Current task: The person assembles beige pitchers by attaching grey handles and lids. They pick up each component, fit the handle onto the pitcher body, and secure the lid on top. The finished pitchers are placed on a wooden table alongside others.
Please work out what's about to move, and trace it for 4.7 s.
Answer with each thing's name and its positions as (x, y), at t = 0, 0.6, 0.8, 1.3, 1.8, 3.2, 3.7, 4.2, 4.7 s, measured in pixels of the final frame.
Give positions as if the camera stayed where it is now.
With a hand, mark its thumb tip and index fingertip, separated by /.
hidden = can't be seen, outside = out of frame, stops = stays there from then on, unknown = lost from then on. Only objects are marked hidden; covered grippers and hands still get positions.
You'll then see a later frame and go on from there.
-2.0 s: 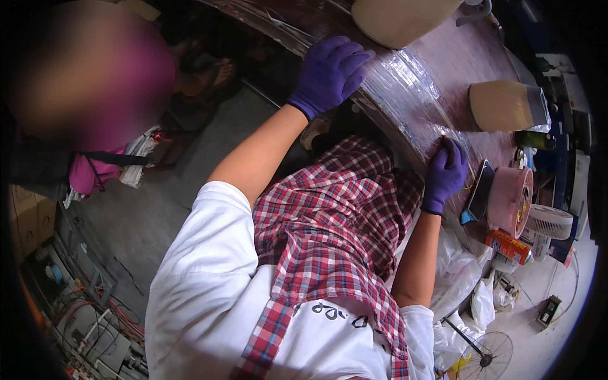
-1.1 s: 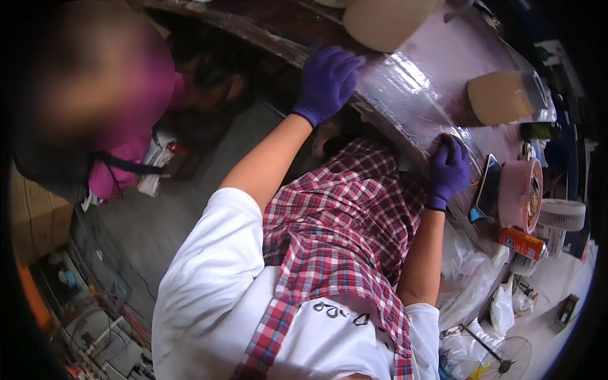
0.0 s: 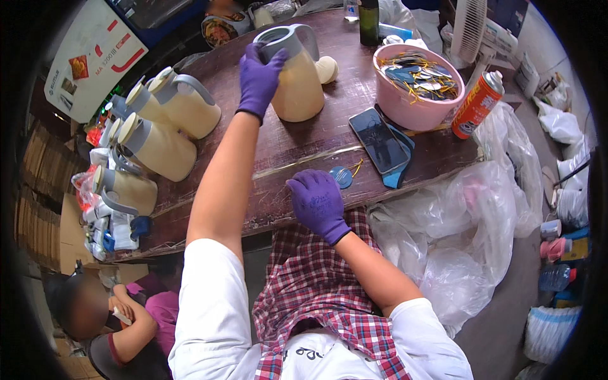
beige pitcher with grey handle: (294, 76) (235, 142) (231, 143) (241, 150) (286, 242) (331, 263) (331, 278) (341, 272) (336, 275)
beige pitcher lid: hidden hidden hidden hidden (442, 256) (385, 247) (373, 257) (361, 267) (353, 273)
left hand: (282, 52)/(266, 44) (192, 118)/(195, 104) (190, 120)/(190, 103) (283, 190)/(231, 181) (245, 261)/(239, 243) (349, 291)/(339, 268) (302, 245)/(318, 243) (328, 268)/(334, 249) (327, 280)/(331, 258)
right hand: (297, 193)/(294, 184) (375, 232)/(367, 225) (439, 247)/(435, 244) (410, 230)/(411, 219) (461, 232)/(462, 213) (401, 225)/(389, 206) (343, 313)/(325, 312) (387, 248)/(373, 226) (372, 257)/(368, 227)

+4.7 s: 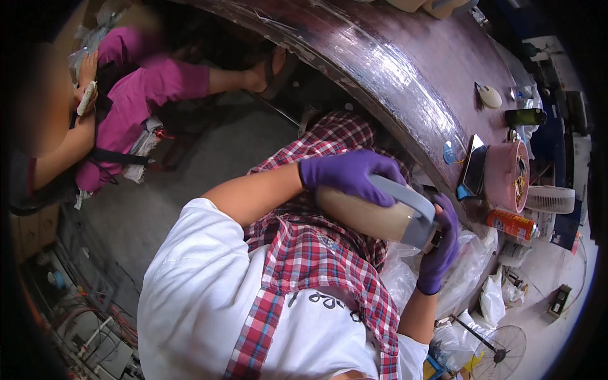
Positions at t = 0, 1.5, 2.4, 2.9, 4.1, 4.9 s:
beige pitcher with grey handle: (376, 209) (420, 81) (465, 81) stops
beige pitcher lid: (434, 231) hidden (523, 64) stops
round tag with gold string: (449, 153) (449, 153) (449, 153) (428, 176) (490, 87) (510, 70)
left hand: (387, 211)/(397, 194) (410, 77)/(420, 47) (394, 116)/(407, 96) (412, 180)/(414, 175) (476, 52)/(483, 36) (503, 4)/(508, 9)
right hand: (439, 229)/(442, 204) (381, 220)/(379, 212) (487, 202)/(494, 187) (444, 182)/(443, 176) (514, 113)/(519, 114) (509, 87)/(520, 79)

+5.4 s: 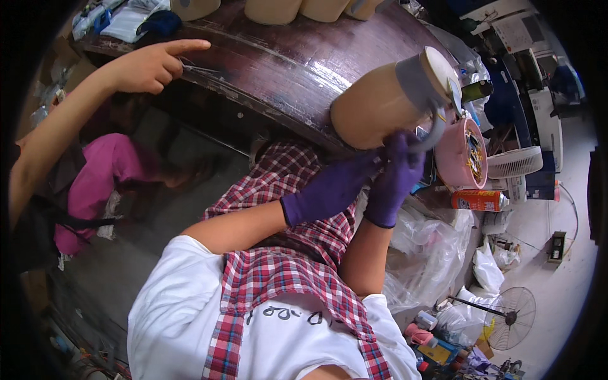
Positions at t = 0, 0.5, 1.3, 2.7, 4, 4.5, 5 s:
beige pitcher with grey handle: (388, 103) (435, 162) (322, 161) (305, 176) (304, 185) (307, 182) (309, 161)
beige pitcher lid: (443, 76) (400, 79) (321, 95) (311, 100) (302, 123) (309, 123) (307, 88)
blue cloth: hidden hidden hidden (457, 200) (346, 235) (345, 226) (360, 217)
left hand: (360, 176)/(379, 162) (347, 233)/(359, 230) (299, 133)/(290, 63) (290, 105)/(310, 108) (313, 133)/(286, 115) (325, 139)/(293, 109) (317, 124)/(280, 68)
right hand: (397, 138)/(404, 128) (443, 194)/(440, 176) (377, 148)/(370, 142) (458, 218)/(456, 213) (322, 257)/(330, 255) (327, 243)/(334, 245) (360, 228)/(363, 229)

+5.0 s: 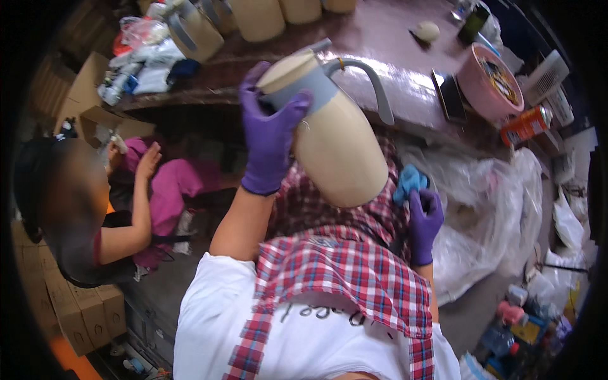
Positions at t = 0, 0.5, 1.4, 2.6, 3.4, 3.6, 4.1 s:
beige pitcher with grey handle: (331, 135) (228, 43) (222, 43) stops
beige pitcher lid: (287, 70) (206, 8) (195, 7) stops
blue cloth: (410, 182) (393, 171) (402, 76) stops
beige pitcher with grey handle: (339, 5) (339, 5) (339, 5) (377, 56) (345, 109) (376, 159) (363, 163)
beige pitcher lid: hidden hidden hidden hidden (458, 221) (458, 196) (422, 171)
left hand: (309, 94)/(265, 67) (220, 21)/(186, 11) outside (340, 87)/(337, 70) (281, 109)/(280, 88) (347, 145)/(348, 123) (354, 147)/(359, 136)
right hand: (413, 193)/(416, 194) (391, 186)/(393, 179) (400, 89)/(401, 84) (438, 207)/(439, 196) (449, 220)/(465, 211) (457, 211)/(469, 177) (416, 161)/(406, 127)

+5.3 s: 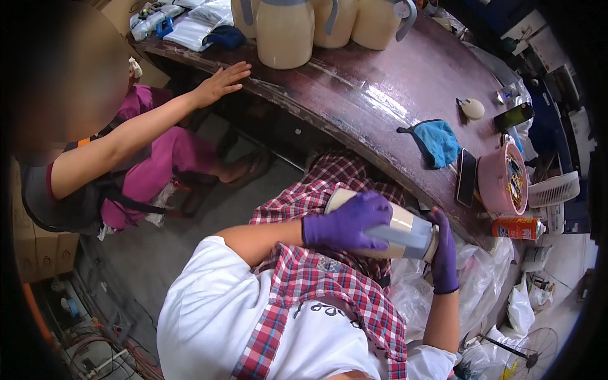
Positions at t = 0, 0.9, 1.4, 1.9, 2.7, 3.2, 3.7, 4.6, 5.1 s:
beige pitcher with grey handle: (380, 226) (359, 226) (374, 226) (393, 224) (385, 226) (377, 211) (362, 208) (373, 216) (379, 220)
beige pitcher lid: (432, 242) (430, 239) (429, 237) (439, 219) (433, 241) (441, 224) (439, 230) (435, 242) (437, 216)
left hand: (382, 246)/(383, 226) (387, 202)/(389, 194) (374, 212)/(380, 198) (384, 259)/(389, 236) (386, 257)/(399, 246) (382, 234)/(397, 216) (367, 177)/(374, 165) (381, 249)/(395, 247) (373, 253)/(391, 238)
right hand: (442, 221)/(433, 211) (385, 269)/(372, 241) (442, 219)/(429, 204) (439, 193)/(425, 193) (436, 219)/(421, 231) (439, 222)/(445, 205) (409, 224)/(403, 180) (439, 222)/(436, 203) (442, 216)/(442, 199)

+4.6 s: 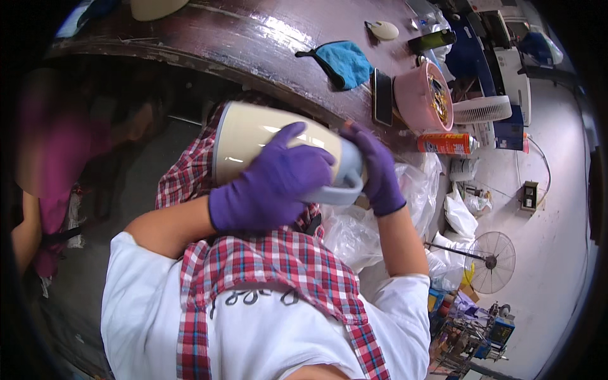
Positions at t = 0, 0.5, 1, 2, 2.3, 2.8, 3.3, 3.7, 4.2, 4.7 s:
beige pitcher with grey handle: (285, 152) (292, 155) (306, 148) (342, 14) (320, 19) stops
beige pitcher lid: (364, 166) (360, 138) (387, 124) outside outside stops
round tag with gold string: hidden hidden hidden (458, 106) (401, 90) (318, 93) (367, 9) outside hidden hidden
left hand: (304, 186)/(320, 181) (295, 192)/(311, 171) (284, 189)/(301, 157) (302, 65)/(302, 36) (312, 126)/(319, 104) (240, 85)/(256, 87) outside outside outside (228, 91)/(227, 79)
right hand: (361, 144)/(353, 124) (363, 138)/(359, 120) (361, 107)/(338, 101) (466, 107)/(464, 108) (419, 94)/(412, 87) (329, 96)/(325, 93) (387, 20)/(400, 9) (369, 2)/outside outside outside

